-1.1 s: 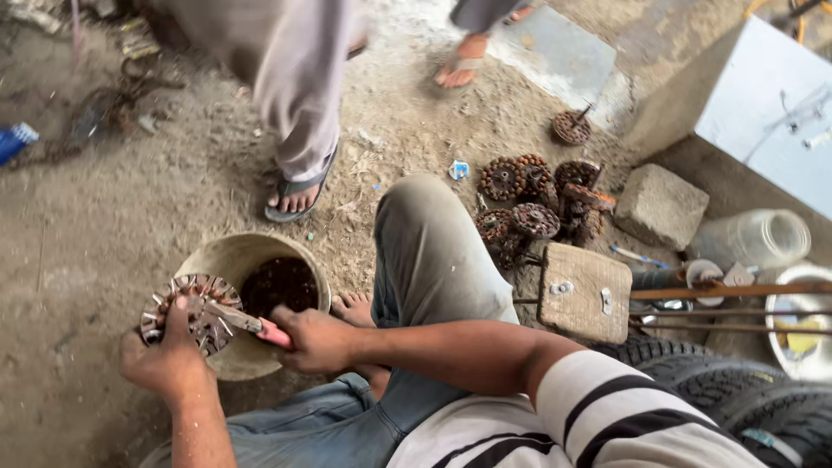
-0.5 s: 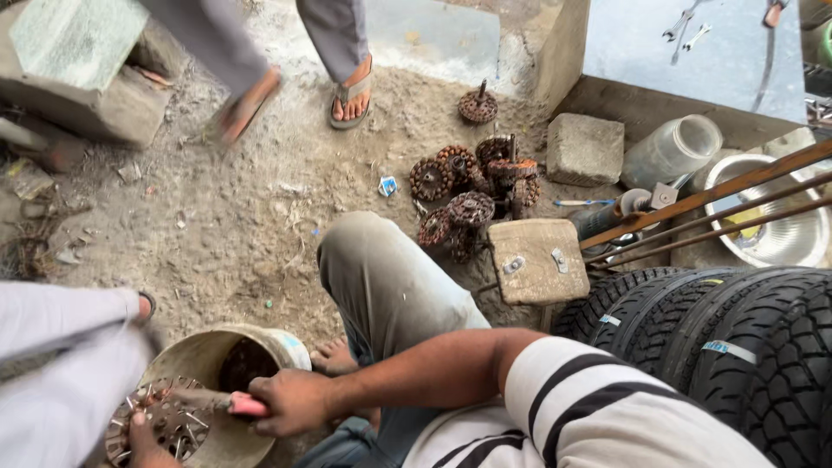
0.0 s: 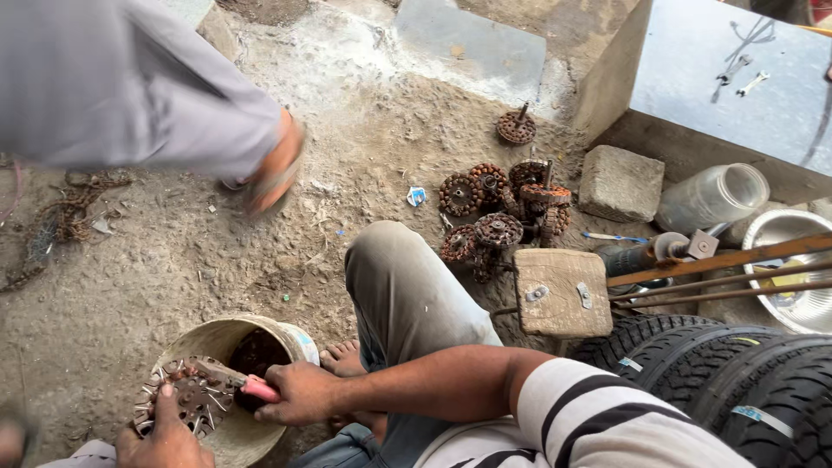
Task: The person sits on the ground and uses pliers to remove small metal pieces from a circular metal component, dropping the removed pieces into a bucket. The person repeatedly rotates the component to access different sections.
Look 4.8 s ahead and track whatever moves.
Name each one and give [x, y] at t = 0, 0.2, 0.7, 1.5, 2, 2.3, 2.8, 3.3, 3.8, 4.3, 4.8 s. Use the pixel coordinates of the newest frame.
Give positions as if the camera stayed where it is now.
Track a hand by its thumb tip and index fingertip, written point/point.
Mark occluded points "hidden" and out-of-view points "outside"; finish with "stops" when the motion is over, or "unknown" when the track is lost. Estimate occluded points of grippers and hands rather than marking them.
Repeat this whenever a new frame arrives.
round metal stator with spiky slots: [185, 398] [181, 398] [177, 406] [197, 414] [206, 410] [208, 413] [164, 425] outside outside hidden hidden
red-handled pliers: [247, 383] [247, 390] [247, 383] [256, 352] [263, 361] [265, 362] [259, 358] [370, 183] hidden hidden hidden
left hand: [168, 385]/[157, 396] [157, 387]/[161, 405] [154, 398]/[151, 412] [167, 404]/[145, 402] [184, 399]/[170, 398] [186, 400]/[168, 395] [142, 420]/[133, 433] outside outside [217, 457]/outside [213, 453]/[206, 464]
right hand: [263, 420]/[279, 395] [261, 426]/[279, 398] [256, 421]/[276, 401] [250, 400]/[263, 378] [248, 399]/[254, 381] [251, 398]/[255, 380] [247, 388]/[248, 378] [350, 219]/[358, 208] [387, 316]/[390, 308] [389, 320]/[388, 318] [409, 342]/[407, 340]

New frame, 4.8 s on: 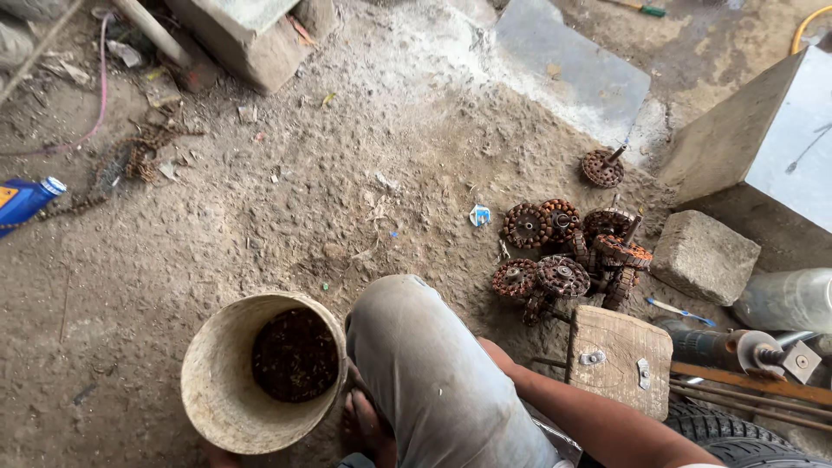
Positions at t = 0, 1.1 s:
left hand: [249, 406]/[241, 412] [147, 371]/[157, 368]
right hand: [455, 357]/[453, 352] [471, 388]/[469, 375]

